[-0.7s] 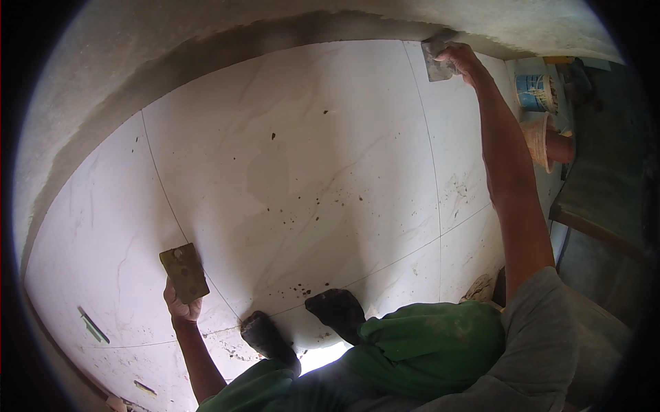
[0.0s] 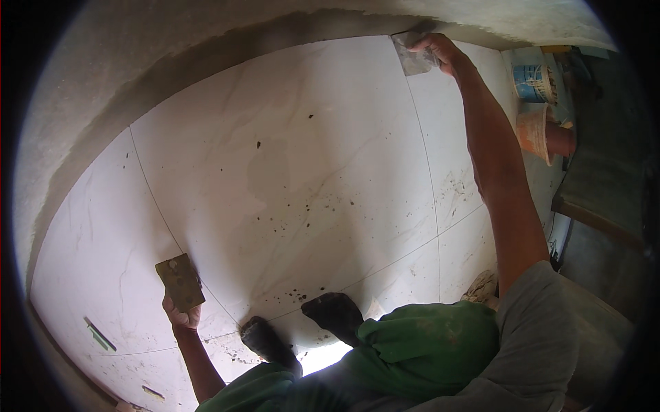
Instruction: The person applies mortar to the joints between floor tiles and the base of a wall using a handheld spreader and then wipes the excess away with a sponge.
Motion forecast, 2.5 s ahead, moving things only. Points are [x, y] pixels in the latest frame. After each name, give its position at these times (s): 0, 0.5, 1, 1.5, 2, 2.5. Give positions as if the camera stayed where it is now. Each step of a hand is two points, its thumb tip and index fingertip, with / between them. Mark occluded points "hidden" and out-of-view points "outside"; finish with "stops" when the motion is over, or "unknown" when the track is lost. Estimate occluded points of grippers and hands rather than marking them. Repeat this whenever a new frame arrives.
grey flat mortar spreader: [412, 53] [431, 57] [430, 56] [424, 63] [434, 116] [437, 122]
dirty olive-yellow rectangular pad: [180, 282] [180, 284] [182, 279] [181, 280] [179, 275] [182, 267]
right hand: [413, 49]/[412, 42] [430, 52]/[428, 48] [421, 50]/[419, 44] [425, 60]/[420, 54] [434, 112]/[432, 103] [431, 127]/[430, 117]

